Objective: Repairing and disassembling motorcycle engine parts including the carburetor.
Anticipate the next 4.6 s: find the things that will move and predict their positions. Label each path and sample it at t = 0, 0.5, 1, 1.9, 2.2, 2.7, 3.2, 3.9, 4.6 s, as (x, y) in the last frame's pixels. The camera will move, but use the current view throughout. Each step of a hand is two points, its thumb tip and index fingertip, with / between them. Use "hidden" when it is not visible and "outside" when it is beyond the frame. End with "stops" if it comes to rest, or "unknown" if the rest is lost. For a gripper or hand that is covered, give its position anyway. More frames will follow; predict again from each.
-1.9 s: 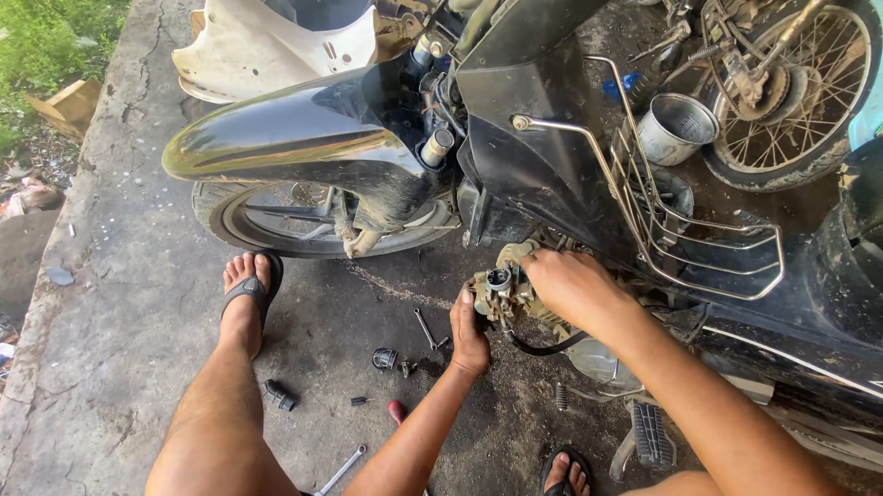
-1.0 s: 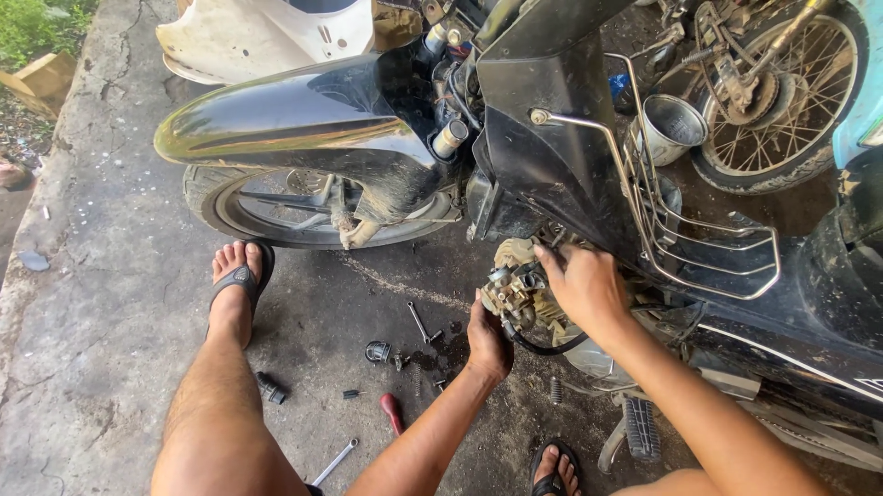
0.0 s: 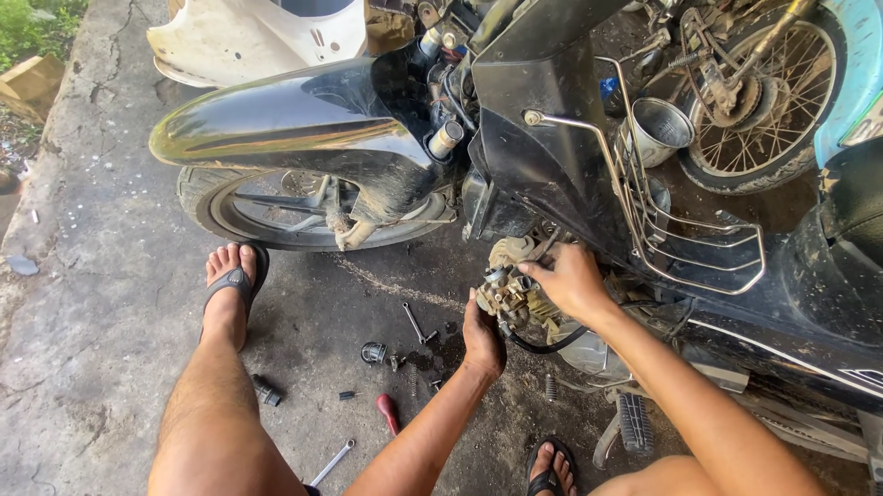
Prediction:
metal carburetor: (502, 292) (505, 294) (502, 293) (503, 294) (506, 295) (497, 302) (499, 288) (577, 246) (649, 170)
black rubber fuel hose: (546, 350) (546, 350) (546, 350) (546, 350) (546, 350) (546, 350) (603, 326) (643, 287) (700, 226)
left hand: (469, 293)/(499, 282) (469, 289)/(499, 281) (468, 291)/(497, 283) (471, 293)/(499, 282) (472, 294)/(501, 284) (465, 307)/(489, 293) (465, 296)/(497, 281) (547, 263)/(551, 233) (696, 181)/(626, 138)
right hand: (523, 266)/(546, 262) (525, 269)/(530, 268) (522, 265)/(544, 280) (526, 270)/(543, 274) (522, 264)/(532, 261) (534, 262)/(543, 271) (504, 337)/(514, 311) (619, 288)/(629, 270) (672, 224)/(691, 206)

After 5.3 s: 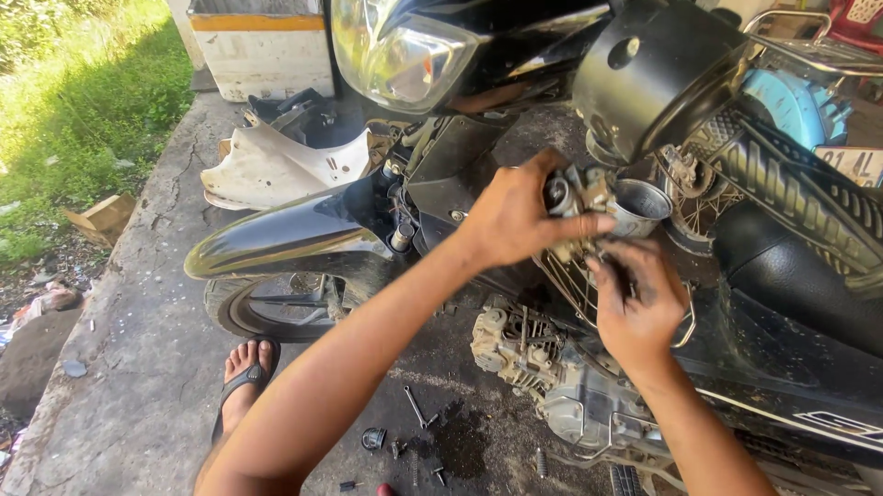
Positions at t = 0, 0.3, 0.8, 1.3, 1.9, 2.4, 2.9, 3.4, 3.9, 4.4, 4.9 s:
metal carburetor: (577, 207) (552, 193) (545, 197) (556, 175) (572, 183) (580, 204) (581, 214) (576, 195) (578, 196) (567, 204) (561, 195)
black rubber fuel hose: (621, 276) (586, 246) (582, 248) (573, 224) (552, 230) (589, 277) (591, 282) (589, 275) (597, 284) (606, 296) (588, 250)
left hand: (604, 227)/(558, 186) (572, 207)/(541, 177) (562, 210)/(534, 175) (566, 179)/(563, 140) (592, 205)/(582, 161) (611, 201)/(570, 173) (614, 190)/(569, 146) (522, 264)/(516, 226) (448, 309)/(448, 290) (564, 227)/(532, 147) (582, 210)/(549, 180)
right hand: (595, 260)/(607, 247) (568, 233)/(576, 223) (562, 235)/(571, 225) (562, 219)/(569, 205) (542, 231)/(559, 215) (563, 224)/(572, 200) (557, 230)/(584, 186) (580, 207)/(589, 185) (563, 222)/(613, 173) (571, 239)/(605, 160) (566, 240)/(595, 211)

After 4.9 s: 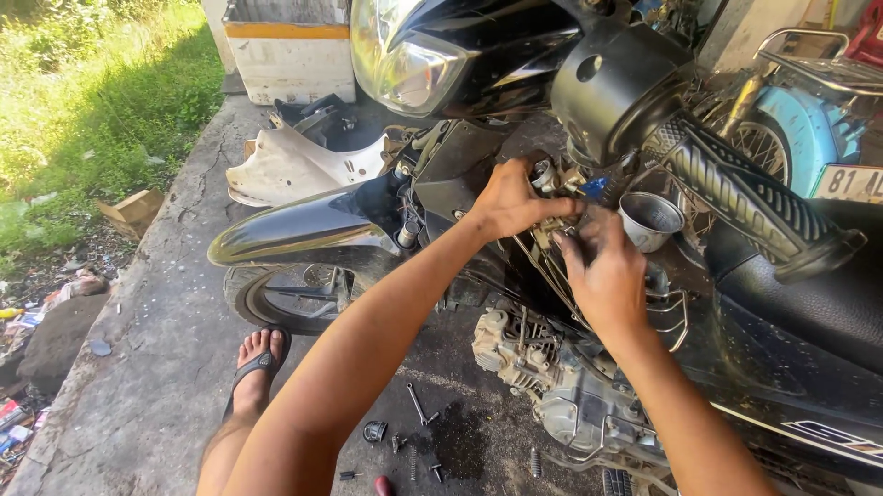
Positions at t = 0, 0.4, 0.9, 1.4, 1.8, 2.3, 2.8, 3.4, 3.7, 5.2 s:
metal carburetor: (559, 196) (545, 196) (531, 197) (526, 199) (527, 198) (531, 198) (527, 197) (527, 199) (521, 194) (430, 469)
black rubber fuel hose: (581, 248) (573, 251) (560, 261) (564, 264) (566, 268) (568, 294) (570, 261) (575, 268) (600, 274) hidden
left hand: (577, 209)/(550, 181) (567, 207)/(548, 181) (559, 209)/(545, 184) (559, 211)/(545, 186) (559, 212)/(543, 187) (561, 212)/(546, 190) (563, 213)/(547, 190) (562, 216)/(546, 189) (556, 189)/(544, 169) (443, 490)/(437, 454)
right hand: (561, 238)/(590, 212) (553, 240)/(564, 242) (549, 246)/(558, 245) (554, 249)/(562, 249) (553, 250)/(565, 253) (557, 250)/(568, 256) (559, 252)/(568, 257) (559, 256)/(565, 258) (591, 266)/(603, 257) unknown

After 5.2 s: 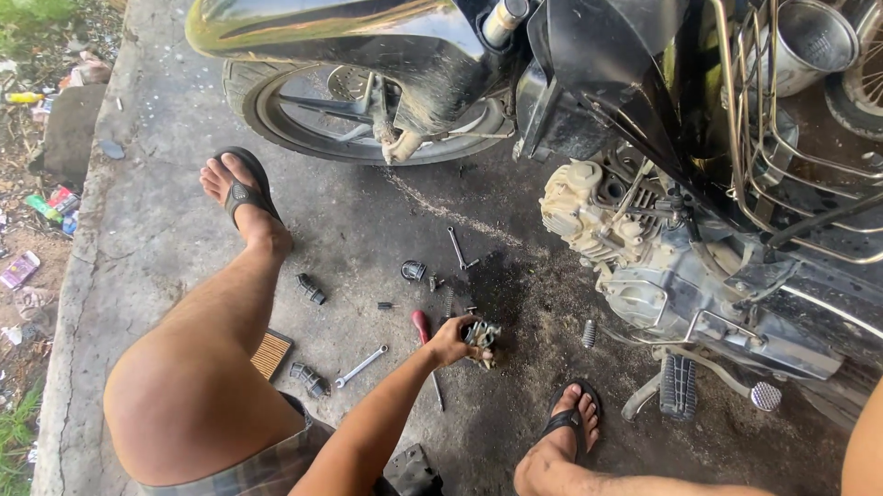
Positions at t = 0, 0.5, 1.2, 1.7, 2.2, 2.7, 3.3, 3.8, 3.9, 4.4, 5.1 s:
metal carburetor: (480, 340) (465, 371) (465, 371) (465, 371) (465, 371) (465, 371) hidden hidden hidden hidden hidden
black rubber fuel hose: hidden hidden (874, 242) outside outside (862, 241) outside outside outside outside outside
small metal bolt: (472, 310) hidden hidden hidden outside outside outside outside outside outside outside
left hand: (488, 355)/(482, 319) (484, 328)/(482, 304) (479, 322)/(475, 319) outside outside outside outside outside outside outside outside

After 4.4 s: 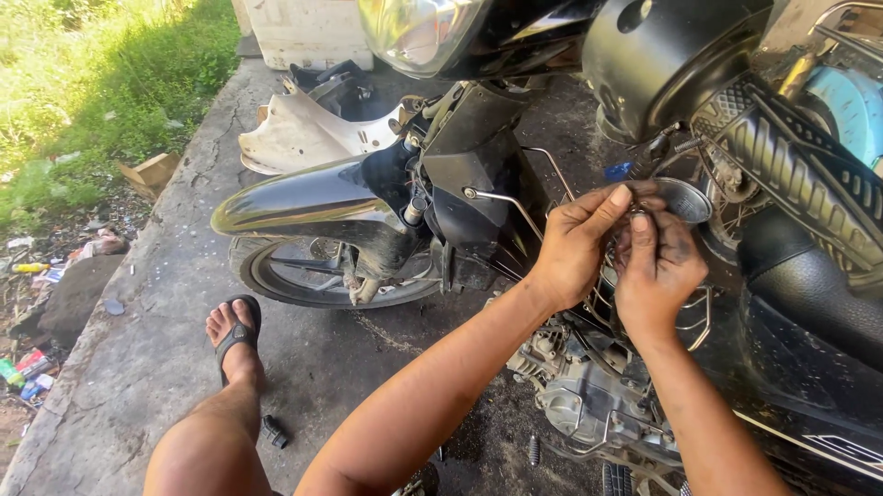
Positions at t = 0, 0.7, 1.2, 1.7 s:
black rubber fuel hose: (628, 231) (619, 229) (615, 229) (608, 228)
small metal bolt: (636, 208) (625, 204) (622, 206) (612, 204)
left hand: (622, 190)/(643, 186) (610, 191)/(629, 182) (607, 192)/(623, 186) (598, 192)/(617, 188)
right hand: (639, 216)/(634, 215) (631, 214)/(624, 217) (628, 215)/(621, 222) (622, 214)/(614, 220)

